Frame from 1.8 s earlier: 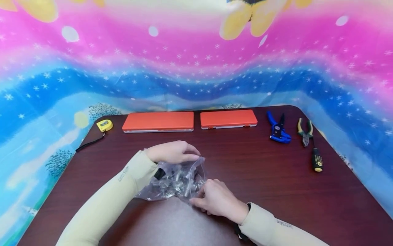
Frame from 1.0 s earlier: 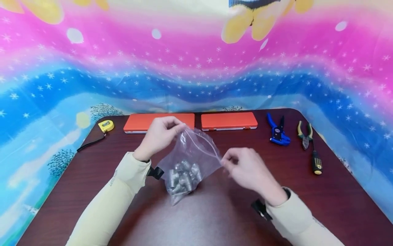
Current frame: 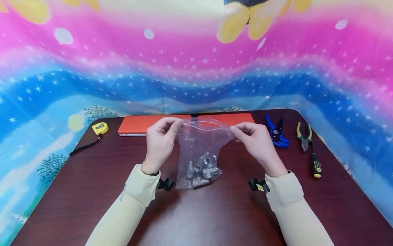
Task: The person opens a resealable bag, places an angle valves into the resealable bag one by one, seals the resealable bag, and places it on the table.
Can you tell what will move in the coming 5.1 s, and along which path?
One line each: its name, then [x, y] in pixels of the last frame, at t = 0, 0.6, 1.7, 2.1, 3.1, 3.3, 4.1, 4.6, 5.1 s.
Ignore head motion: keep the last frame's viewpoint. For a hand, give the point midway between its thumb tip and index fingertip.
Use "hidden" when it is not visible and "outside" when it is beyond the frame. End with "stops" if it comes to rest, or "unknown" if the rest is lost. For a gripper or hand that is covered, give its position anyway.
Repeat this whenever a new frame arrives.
clear resealable bag of metal angle valves: [202, 153] [208, 150] [210, 156] [210, 157] [210, 158] [210, 159] [209, 160] [206, 166] [207, 164]
left hand: [180, 122] [177, 122] [178, 127] [180, 128] [185, 128] [188, 132] [189, 136] [193, 141] [194, 142]
right hand: [228, 129] [237, 125] [237, 127] [233, 133] [235, 134] [234, 135] [232, 136] [200, 142] [199, 143]

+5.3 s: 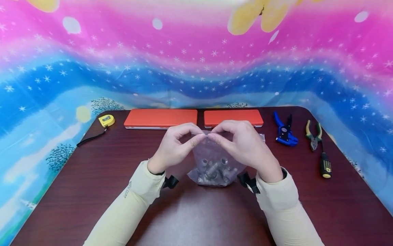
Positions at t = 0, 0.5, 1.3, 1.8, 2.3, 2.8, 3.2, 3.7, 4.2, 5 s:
left hand: [202, 138] [199, 137] [201, 133] [197, 130] [203, 138] [204, 138] [204, 140] [202, 138] [199, 136] [198, 134]
right hand: [205, 138] [205, 139] [206, 136] [210, 134] [206, 137] [211, 138] [210, 138] [217, 137] [221, 136] [231, 133]

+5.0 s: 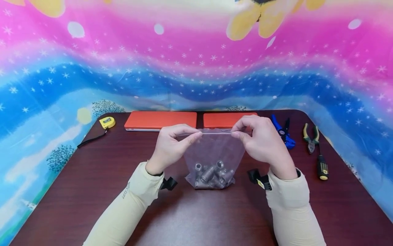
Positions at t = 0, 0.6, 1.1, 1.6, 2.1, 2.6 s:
clear resealable bag of metal angle valves: [212, 159] [213, 157] [215, 157] [218, 175] [214, 189] [211, 179]
left hand: [198, 135] [189, 131] [188, 131] [187, 151] [189, 145] [183, 151]
right hand: [229, 135] [238, 132] [242, 131] [253, 152] [229, 143] [230, 151]

